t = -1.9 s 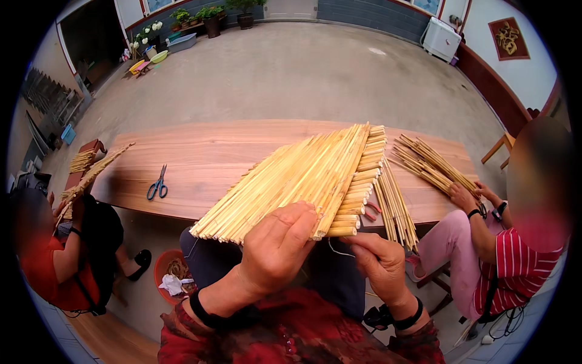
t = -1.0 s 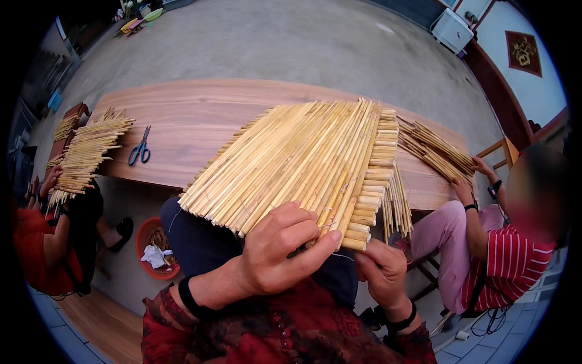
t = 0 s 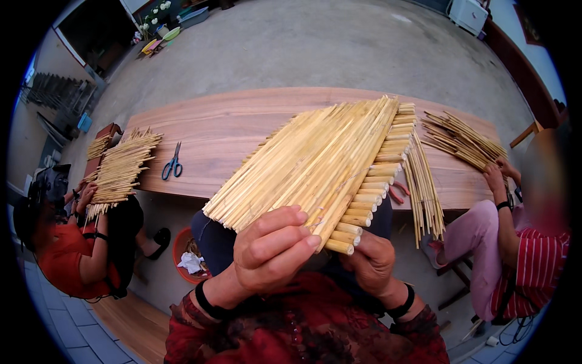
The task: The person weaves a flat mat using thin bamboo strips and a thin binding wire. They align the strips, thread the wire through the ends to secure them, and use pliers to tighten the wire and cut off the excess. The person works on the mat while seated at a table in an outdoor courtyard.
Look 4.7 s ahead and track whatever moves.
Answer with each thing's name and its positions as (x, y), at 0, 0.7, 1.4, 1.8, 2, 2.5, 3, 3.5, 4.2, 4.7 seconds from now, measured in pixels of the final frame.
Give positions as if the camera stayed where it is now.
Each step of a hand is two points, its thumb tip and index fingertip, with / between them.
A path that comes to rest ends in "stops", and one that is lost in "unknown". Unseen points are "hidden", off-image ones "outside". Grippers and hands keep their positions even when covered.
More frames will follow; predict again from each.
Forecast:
woven bamboo mat: (323, 164) (315, 159) (312, 160) (313, 160) (315, 160) (311, 153) (307, 151) (313, 150) (300, 152) (291, 148)
left hand: (314, 239)/(317, 237) (298, 235)/(297, 232) (292, 236)/(290, 231) (290, 235)/(287, 230) (290, 234)/(285, 228) (292, 227)/(288, 220) (291, 222)/(286, 216) (305, 224)/(299, 216) (285, 217)/(282, 210) (283, 219)/(283, 214)
right hand: (338, 253)/(337, 244) (324, 244)/(321, 237) (323, 245)/(318, 237) (322, 245)/(316, 236) (321, 243)/(313, 236) (320, 230)/(315, 232) (317, 221)/(312, 226) (323, 224)/(315, 214) (323, 208)/(310, 202) (334, 185)/(326, 186)

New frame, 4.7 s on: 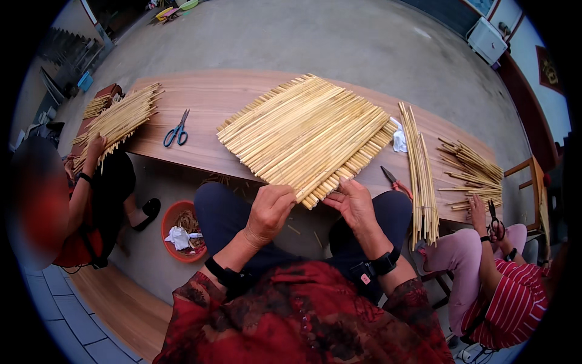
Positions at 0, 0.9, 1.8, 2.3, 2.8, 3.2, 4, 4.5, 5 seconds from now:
woven bamboo mat: (306, 135) (301, 145) stops
red-handled pliers: (396, 184) (395, 183) (362, 198) (326, 236) (319, 233) (318, 227) (312, 223) stops
left hand: (291, 203)/(294, 197) (279, 215)/(279, 215) (322, 231)/(325, 225) (332, 243)/(335, 242) (324, 240)/(326, 237) (325, 238)/(330, 232) (290, 209)/(295, 213) (293, 209)/(300, 209) (294, 210)/(304, 208)
right hand: (343, 178)/(334, 178) (403, 180)/(407, 181) (374, 207)/(370, 200) (342, 241)/(339, 233) (327, 239)/(331, 228) (327, 242)/(330, 220) (324, 229)/(328, 223) stops

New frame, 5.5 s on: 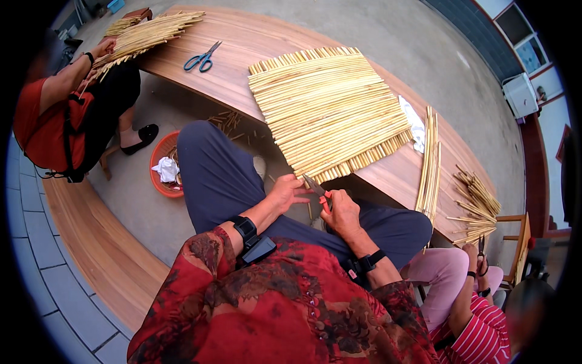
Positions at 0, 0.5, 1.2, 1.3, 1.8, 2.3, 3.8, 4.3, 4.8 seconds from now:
red-handled pliers: (321, 194) (322, 194) (373, 160) (386, 153) (413, 170) (410, 158) (406, 170) stops
thin binding wire: hidden hidden hidden hidden hidden hidden (321, 170) (305, 177) (311, 171)
left hand: (302, 178)/(307, 178) (307, 178)/(312, 178) (303, 176)/(307, 176) (302, 177)/(306, 177) (280, 163)/(285, 166) (287, 166)/(289, 167) (308, 176)/(312, 170) stops
right hand: (324, 207)/(329, 195) (324, 204)/(330, 191) (368, 176)/(373, 169) (380, 169)/(383, 164) (403, 182)/(407, 183) (394, 176)/(398, 171) (320, 178)/(317, 179) (310, 174)/(304, 184) (319, 171)/(314, 186)

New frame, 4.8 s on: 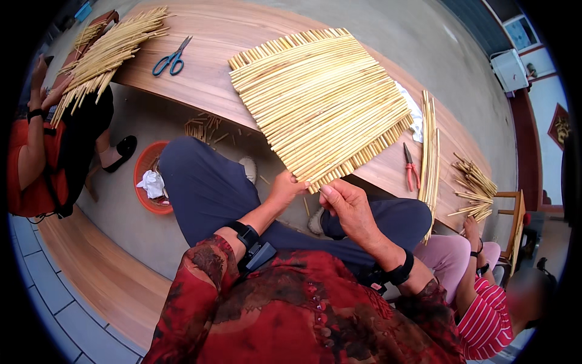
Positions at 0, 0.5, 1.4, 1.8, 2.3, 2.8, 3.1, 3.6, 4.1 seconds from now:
thin binding wire: (316, 186) (360, 192) (398, 158) (337, 176) (326, 170) stops
left hand: (308, 182)/(308, 170) (297, 174)/(300, 169) (303, 181)/(306, 178) (303, 183)/(307, 182) (303, 184)/(308, 183) (302, 184)/(307, 183) (302, 184)/(307, 183) (297, 178)/(301, 178) (298, 178)/(301, 178)
right hand: (324, 186)/(320, 200) (396, 199)/(395, 207) (424, 152)/(419, 153) (343, 168)/(336, 165) (319, 192)/(316, 186) stops

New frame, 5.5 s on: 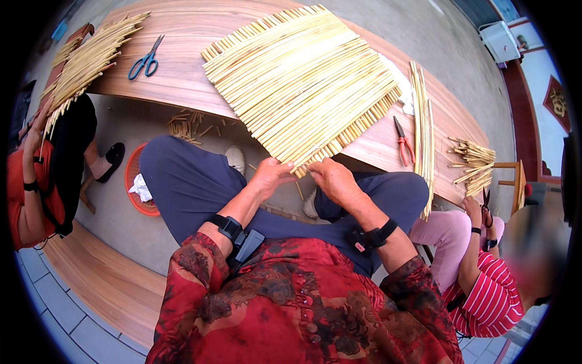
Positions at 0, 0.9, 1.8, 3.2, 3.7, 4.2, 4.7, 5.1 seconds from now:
woven bamboo mat: (300, 86) (298, 86) (298, 84) (294, 83) (295, 83) (295, 81) (308, 70) (455, 59)
thin binding wire: (321, 151) (313, 151) (313, 149) hidden (311, 154) (322, 153) (357, 126) (522, 50)
left hand: (294, 161)/(297, 158) (292, 168)/(298, 169) (292, 168)/(298, 169) (283, 152)/(287, 153) (286, 149)/(287, 150) (286, 145)/(286, 145) (310, 131)/(310, 136) unknown
right hand: (313, 175)/(311, 172) (309, 172)/(305, 169) (308, 169)/(304, 168) (305, 166)/(305, 164) (326, 151)/(324, 144) (334, 175)/(332, 158) (350, 149)/(349, 126) (479, 81)/(483, 57)

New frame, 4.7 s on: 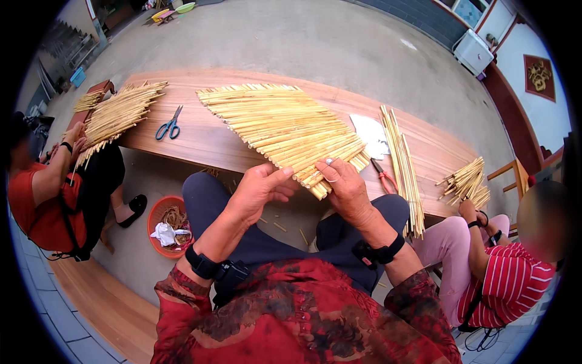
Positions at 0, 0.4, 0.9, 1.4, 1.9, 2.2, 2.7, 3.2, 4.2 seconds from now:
woven bamboo mat: (286, 127) (335, 92) (340, 113) (310, 128) (304, 126) (293, 119) (278, 113) (272, 111) (297, 111)
thin binding wire: (328, 163) (410, 51) (442, 72) (392, 137) (361, 186) (372, 187) (370, 181) (367, 168) (384, 148)
left hand: (290, 167)/(293, 173) (302, 73)/(307, 22) (364, 47)/(380, 22) (332, 131)/(350, 112) (311, 149)/(335, 127) (316, 147)/(338, 126) (307, 132)/(322, 110) (300, 127)/(317, 103) (331, 114)/(351, 93)
right hand: (328, 182)/(321, 163) (377, 96)/(377, 78) (395, 100)/(394, 89) (412, 168)/(412, 145) (387, 176)/(374, 162) (385, 174)/(368, 159) (379, 161)/(365, 144) (372, 160)/(349, 138) (385, 140)/(372, 125)

